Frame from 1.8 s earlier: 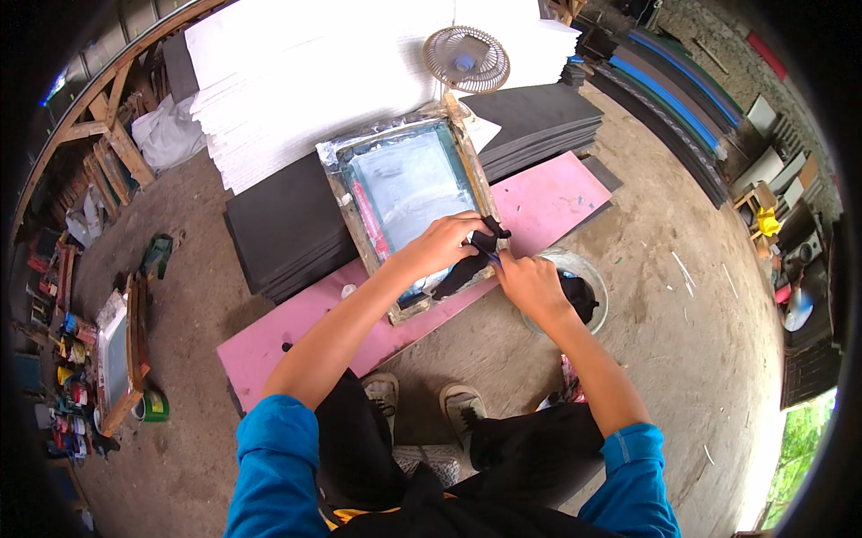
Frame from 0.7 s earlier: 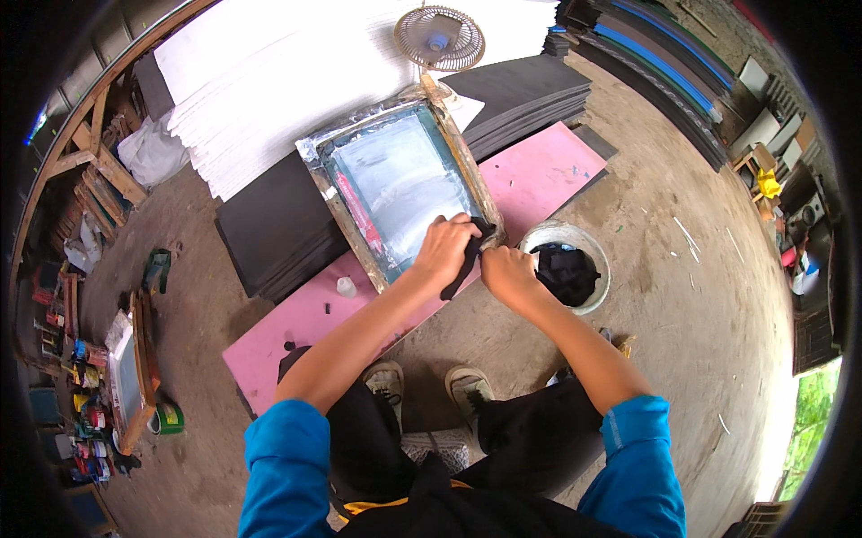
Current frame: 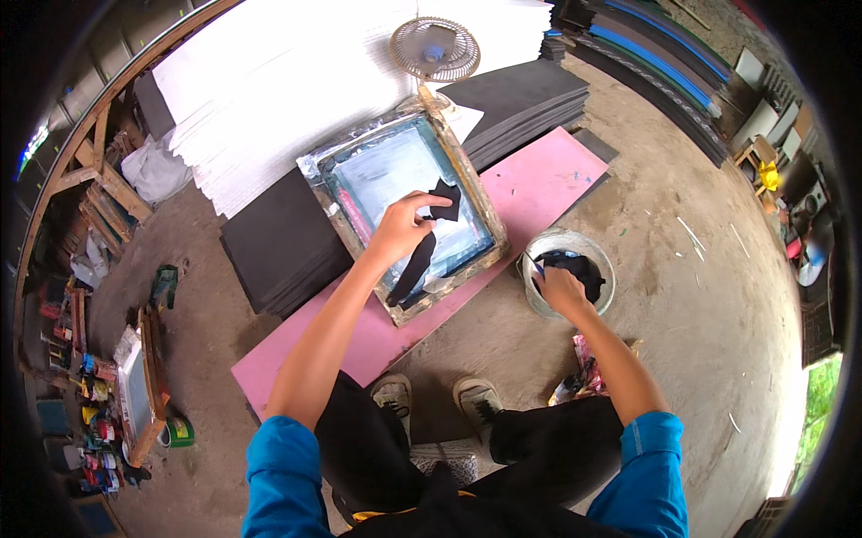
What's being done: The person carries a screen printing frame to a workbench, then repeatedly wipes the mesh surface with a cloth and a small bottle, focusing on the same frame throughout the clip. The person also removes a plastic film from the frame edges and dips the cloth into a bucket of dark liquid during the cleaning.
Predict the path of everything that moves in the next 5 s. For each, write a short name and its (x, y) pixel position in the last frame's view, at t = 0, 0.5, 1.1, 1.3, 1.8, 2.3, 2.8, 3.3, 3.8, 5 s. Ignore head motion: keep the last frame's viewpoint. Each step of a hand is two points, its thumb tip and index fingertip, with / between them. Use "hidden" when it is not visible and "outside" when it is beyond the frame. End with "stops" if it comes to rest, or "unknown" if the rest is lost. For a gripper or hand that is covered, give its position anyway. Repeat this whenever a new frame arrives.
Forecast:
small black cloth piece: (446, 200) (613, 224) (489, 294) (465, 317) (470, 298) (482, 201) (377, 235) (386, 223) (419, 181) (439, 192)
long black cloth strip: (412, 269) (575, 253) (566, 278) stops
blue utility knife: (539, 269) (639, 242) (539, 307) (502, 329) (518, 341) stops
left hand: (433, 225)/(450, 203) (580, 230)/(587, 219) (490, 291)/(481, 289) (466, 313)/(459, 306) (459, 300)/(458, 291) (362, 251)/(361, 235) (358, 243)/(349, 225) (358, 246)/(353, 228) (358, 240)/(351, 229) (356, 242)/(349, 220)
right hand: (535, 274)/(550, 283) (615, 232)/(620, 239) (530, 314)/(536, 296) (503, 347)/(505, 330) (469, 292)/(470, 294) (473, 199)/(487, 198) (386, 259)/(379, 232) (399, 248)/(387, 218) (410, 209)/(413, 185) (423, 217)/(441, 192)

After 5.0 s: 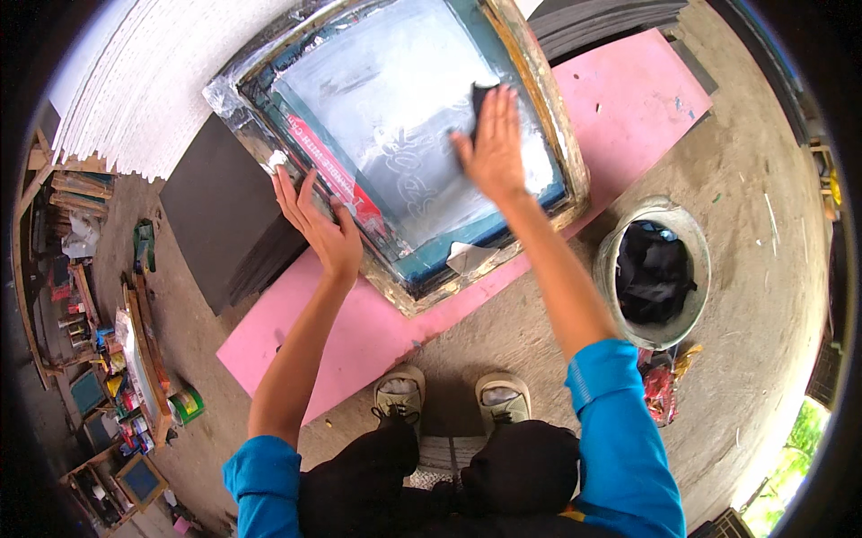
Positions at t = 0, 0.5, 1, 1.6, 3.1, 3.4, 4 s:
small black cloth piece: (482, 102) (403, 130) (479, 76) (378, 206) (431, 286) stops
small translucent plastic bottle: hidden hidden hidden hidden (346, 274) (386, 274) (419, 263)
small whitish rag: (470, 257) (470, 257) (470, 257) (470, 257) (472, 246) (457, 241) (453, 254)
left hand: (332, 199)/(312, 169) (332, 202)/(317, 171) (330, 198)/(316, 173) (332, 198)/(317, 172) (356, 287)/(337, 269) (394, 291)/(377, 261) (423, 280)/(408, 253)
right hand: (451, 140)/(484, 99) (414, 178)/(408, 122) (442, 126)/(458, 83) (388, 246)/(381, 197) (478, 252)/(483, 240) (473, 229)/(466, 218) (466, 248)/(457, 232)

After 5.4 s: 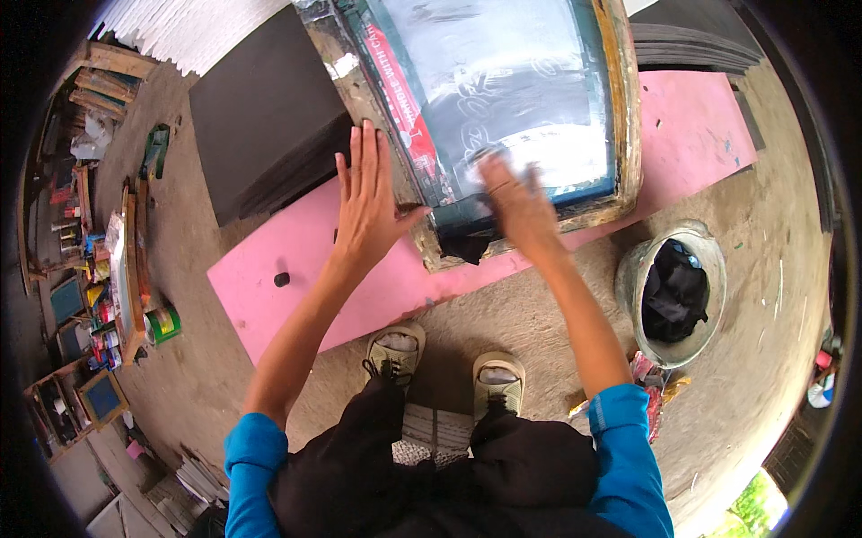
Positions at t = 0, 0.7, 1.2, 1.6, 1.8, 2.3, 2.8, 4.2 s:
small black cloth piece: (466, 245) (466, 245) (466, 245) (466, 245) (466, 245) (466, 245) (466, 245) (592, 141)
small whitish rag: (486, 160) (543, 176) (500, 160) (525, 160) (519, 164) (582, 140) (498, 154) (552, 202)
right hand: (480, 202)/(478, 159) (535, 204)/(531, 176) (507, 185)/(498, 175) (526, 187)/(519, 172) (558, 184)/(553, 163) (542, 192)/(536, 158) (508, 200)/(507, 168) (569, 150)/(592, 137)

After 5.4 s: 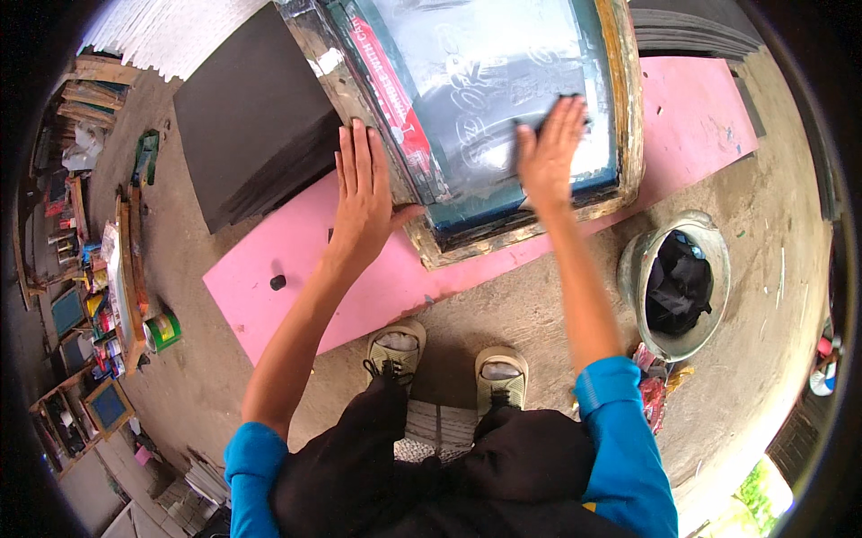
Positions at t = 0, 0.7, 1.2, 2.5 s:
small black cloth piece: (558, 114) (558, 160) (479, 171) (559, 150)
right hand: (496, 130)/(535, 93) (506, 180)/(546, 152) (492, 183)/(486, 174) (493, 163)/(535, 133)

